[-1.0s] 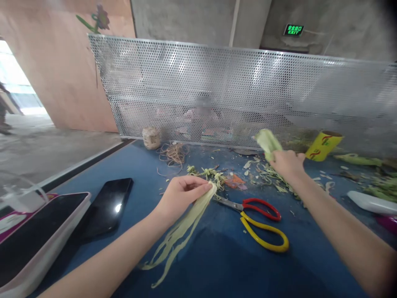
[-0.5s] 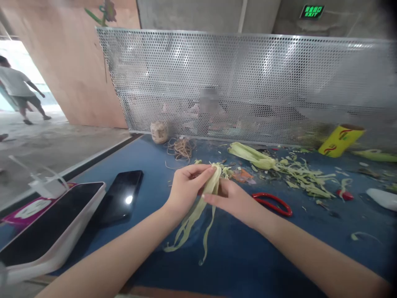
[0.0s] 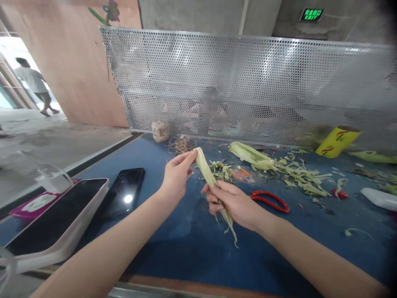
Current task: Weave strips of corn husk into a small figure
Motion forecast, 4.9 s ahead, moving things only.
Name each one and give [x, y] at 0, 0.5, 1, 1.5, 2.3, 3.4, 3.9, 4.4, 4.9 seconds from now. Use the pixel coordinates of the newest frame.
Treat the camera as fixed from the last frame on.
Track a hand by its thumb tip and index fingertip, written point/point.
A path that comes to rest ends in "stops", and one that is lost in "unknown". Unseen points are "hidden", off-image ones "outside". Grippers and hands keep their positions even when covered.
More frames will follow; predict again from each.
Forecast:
bunch of corn husk strips: [211, 180] [206, 174] [205, 165] [204, 161] [213, 155] [222, 152] [220, 154] [220, 151] [197, 168]
short piece of brown twine: hidden [188, 178] [188, 178] [188, 178] [188, 178] [187, 167] [190, 176] [208, 190] [251, 204]
left hand: [198, 152]/[198, 153] [191, 147]/[191, 148] [190, 143]/[189, 145] [188, 142]/[188, 143] [197, 162]/[197, 160] [182, 168]/[185, 160] [183, 173]/[187, 163] [207, 178]/[210, 184] [232, 192]/[237, 195]
right hand: [209, 186]/[206, 192] [217, 185]/[207, 193] [219, 184]/[220, 194] [220, 178]/[223, 188] [227, 174]/[228, 179] [234, 170]/[233, 174] [233, 172]/[232, 177] [233, 170]/[229, 174] [223, 184]/[227, 196]

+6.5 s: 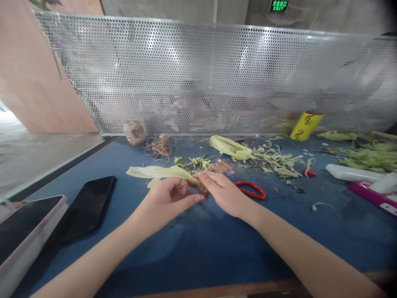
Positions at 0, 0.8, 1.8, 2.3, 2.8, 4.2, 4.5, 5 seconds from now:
bunch of corn husk strips: [167, 172] [160, 177] [172, 199] [152, 233] [156, 237] [171, 238] [175, 234] [194, 186]
short piece of brown twine: [205, 196] hidden hidden hidden [193, 232] [198, 242] [199, 207] [192, 175]
right hand: [198, 174]/[194, 191] [195, 179]/[195, 193] [200, 185]/[198, 191] [198, 196]/[201, 200] [194, 212]/[195, 208] [196, 212]/[192, 216] [197, 204]/[208, 208] [198, 182]/[204, 188]

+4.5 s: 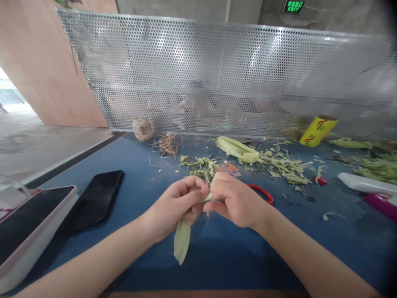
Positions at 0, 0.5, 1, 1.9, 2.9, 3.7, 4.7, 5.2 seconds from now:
bunch of corn husk strips: [183, 232] [203, 185] [206, 185] [206, 195] [201, 191] [193, 194] [162, 196] [193, 193]
short piece of brown twine: [207, 207] [202, 174] [206, 176] hidden hidden hidden hidden hidden
left hand: [211, 190]/[206, 195] [200, 185]/[201, 185] [205, 183]/[204, 185] [204, 190]/[210, 176] [207, 194]/[203, 184] [202, 197]/[203, 200] [204, 197]/[210, 193] [204, 194]/[209, 189]
right hand: [206, 204]/[216, 208] [207, 181]/[213, 188] [207, 175]/[215, 184] [208, 182]/[209, 192] [208, 184]/[208, 191] [207, 185]/[208, 194] [208, 182]/[209, 191] [209, 182]/[212, 187]

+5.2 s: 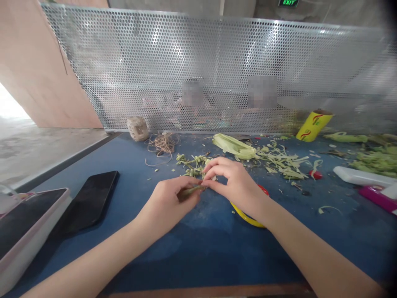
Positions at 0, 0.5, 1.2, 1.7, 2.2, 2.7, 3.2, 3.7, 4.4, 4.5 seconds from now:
bunch of corn husk strips: [188, 191] [182, 187] [185, 187] [184, 189] [170, 227] [170, 227] [193, 191] [194, 195] [183, 197] [181, 197]
short piece of brown twine: hidden [197, 183] [198, 183] [199, 185] [197, 185] [197, 183] [198, 182] [200, 187] [196, 192] [197, 194]
left hand: [199, 192]/[205, 188] [197, 184]/[203, 181] [197, 186]/[205, 182] [197, 186]/[203, 190] [202, 185]/[202, 189] [198, 175]/[195, 191] [195, 176]/[192, 191] [195, 179]/[191, 193] [192, 174]/[189, 189] [192, 172]/[189, 188]
right hand: [204, 180]/[207, 185] [207, 179]/[205, 186] [212, 179]/[206, 186] [211, 179]/[207, 184] [206, 180]/[201, 182] [208, 184]/[204, 193] [204, 190]/[205, 180] [207, 195]/[205, 202] [201, 206]/[206, 209] [200, 208]/[207, 210]

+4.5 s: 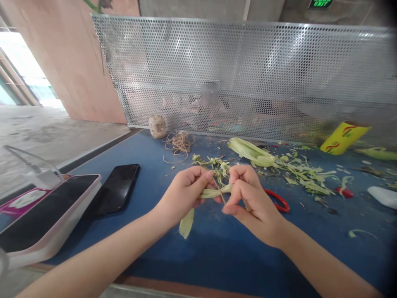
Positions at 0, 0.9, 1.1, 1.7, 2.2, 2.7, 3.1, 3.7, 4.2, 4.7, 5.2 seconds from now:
bunch of corn husk strips: [205, 195] [190, 217] [190, 216] [188, 218] [214, 189] [210, 214] [214, 228] [203, 220] [205, 189] [201, 189] [201, 217]
short piece of brown twine: [221, 194] [216, 206] [218, 208] [217, 200] [219, 187] [225, 187] [227, 198] [220, 188] [222, 183] [217, 183] [218, 181]
left hand: [216, 172]/[212, 186] [225, 180]/[217, 188] [225, 181]/[217, 188] [221, 179]/[215, 185] [219, 180]/[217, 186] [220, 191]/[229, 188] [221, 197]/[227, 200] [218, 196]/[220, 196] [216, 190]/[224, 184] [213, 188]/[215, 187] [216, 182]/[218, 190]
right hand: [225, 207]/[231, 210] [222, 206]/[218, 201] [223, 203]/[218, 200] [221, 201]/[230, 212] [222, 196]/[231, 203] [225, 192]/[229, 193] [222, 205]/[228, 204] [223, 189]/[220, 196] [226, 187]/[223, 189] [229, 184]/[221, 187] [227, 186]/[218, 187]

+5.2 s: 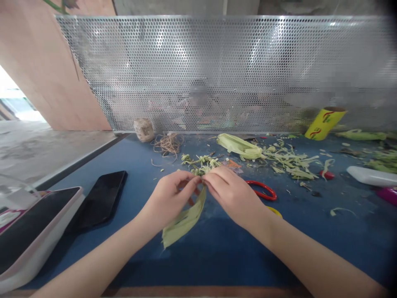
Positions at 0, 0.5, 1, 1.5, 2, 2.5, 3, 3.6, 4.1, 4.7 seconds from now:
bunch of corn husk strips: [187, 219] [185, 218] [187, 211] [192, 213] [195, 221] [198, 215] [197, 216] [195, 225] [200, 234] [193, 233]
left hand: [200, 182]/[203, 189] [202, 179]/[198, 184] [191, 174]/[188, 177] [199, 182]/[197, 178] [200, 182]/[190, 199] [194, 175]/[188, 198] [197, 174]/[189, 195] [201, 180]/[198, 193] [200, 191]/[203, 193] [198, 186]/[196, 190]
right hand: [211, 184]/[204, 186] [208, 183]/[202, 183] [213, 184]/[206, 179] [210, 184]/[209, 190] [208, 188]/[212, 194] [207, 188]/[205, 194] [206, 187]/[207, 195] [202, 181]/[208, 183] [202, 188]/[206, 189] [203, 196]/[205, 183]

